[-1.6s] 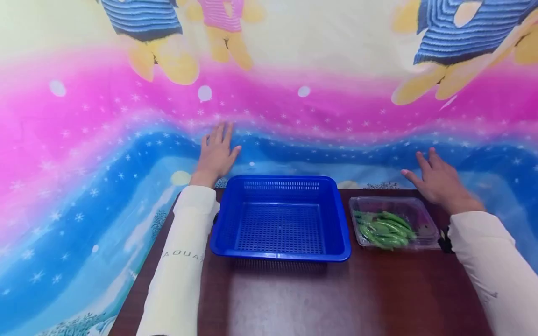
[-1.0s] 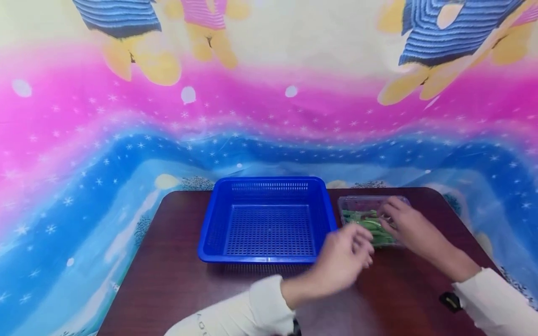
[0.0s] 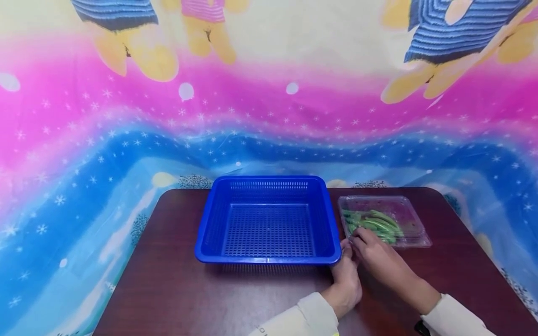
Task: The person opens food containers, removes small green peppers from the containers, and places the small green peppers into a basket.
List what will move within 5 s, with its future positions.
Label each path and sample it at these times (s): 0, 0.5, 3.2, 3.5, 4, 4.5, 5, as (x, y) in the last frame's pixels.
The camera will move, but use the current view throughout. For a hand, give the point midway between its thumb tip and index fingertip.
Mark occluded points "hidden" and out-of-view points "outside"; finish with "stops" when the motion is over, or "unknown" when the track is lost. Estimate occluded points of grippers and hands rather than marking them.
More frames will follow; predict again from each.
clear plastic clamshell container: (384, 220) (382, 218) (378, 218) (376, 218) (376, 218) (373, 218) (370, 216)
left hand: (355, 243) (354, 240) (377, 253) (394, 254) (405, 248) (409, 246) (414, 244)
right hand: (357, 245) (358, 243) (378, 243) (413, 242) (427, 245) (422, 243) (415, 242)

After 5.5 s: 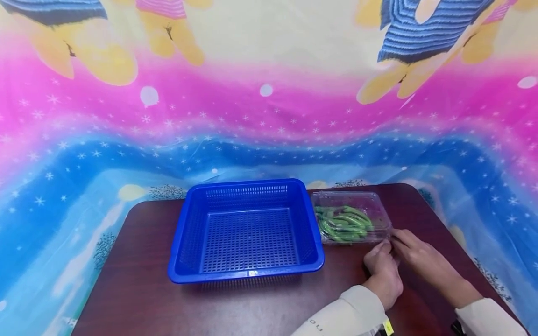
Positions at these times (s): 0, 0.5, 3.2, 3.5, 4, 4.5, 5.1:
clear plastic clamshell container: (351, 217) (352, 218) (366, 219) (365, 220) stops
left hand: (397, 240) (396, 249) (334, 246) stops

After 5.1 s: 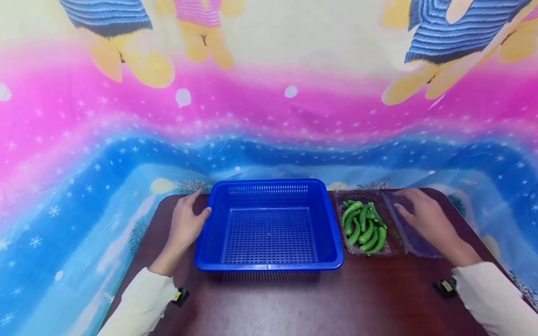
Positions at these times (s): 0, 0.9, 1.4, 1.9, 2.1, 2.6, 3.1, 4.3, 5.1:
small light green pepper: hidden (352, 204) (351, 204) (355, 204) (354, 200) (346, 191) (318, 185) (245, 191) (241, 205)
left hand: (205, 198) (215, 213) stops
right hand: (399, 201) (360, 207) (357, 207) (365, 204) (366, 201) (359, 193) (331, 187) (256, 193) (252, 210)

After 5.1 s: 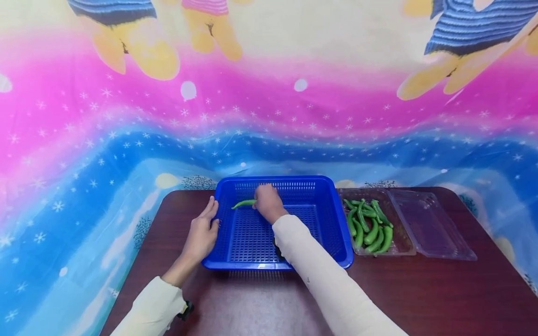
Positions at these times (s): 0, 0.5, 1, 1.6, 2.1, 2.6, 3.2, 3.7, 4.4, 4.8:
right hand: (258, 207) (260, 209) (260, 207) (261, 207) (264, 190) (330, 175) (360, 215) (357, 227) (356, 229) (361, 218)

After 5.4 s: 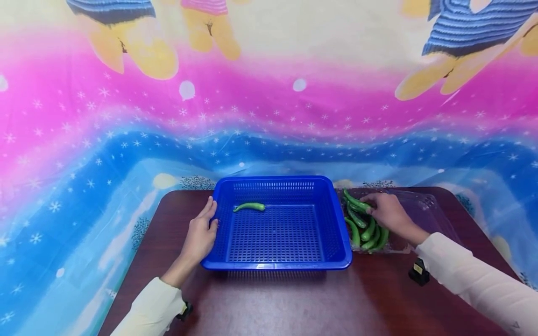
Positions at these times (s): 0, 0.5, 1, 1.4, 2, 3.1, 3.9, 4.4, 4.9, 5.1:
small green pepper: (356, 203) (344, 185) (313, 180) (291, 184) (265, 192) (248, 213) stops
right hand: (367, 205) (357, 189) (326, 185) (303, 187) (276, 194) (258, 214) (257, 217) (258, 215) (263, 206) (276, 192)

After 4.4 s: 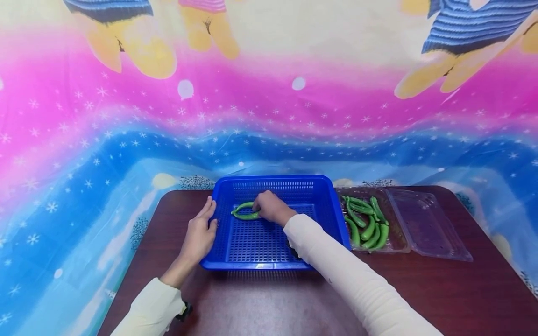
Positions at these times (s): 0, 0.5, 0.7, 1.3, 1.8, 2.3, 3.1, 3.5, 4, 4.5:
small green pepper: (354, 216) (354, 216) (354, 216) (354, 216) (354, 216) (354, 214) (356, 199) (352, 189) (335, 181) (298, 184)
right hand: (258, 214) (262, 206) (275, 192) (358, 188) (361, 216) (360, 222) (367, 204) (364, 195) (348, 186) (313, 187)

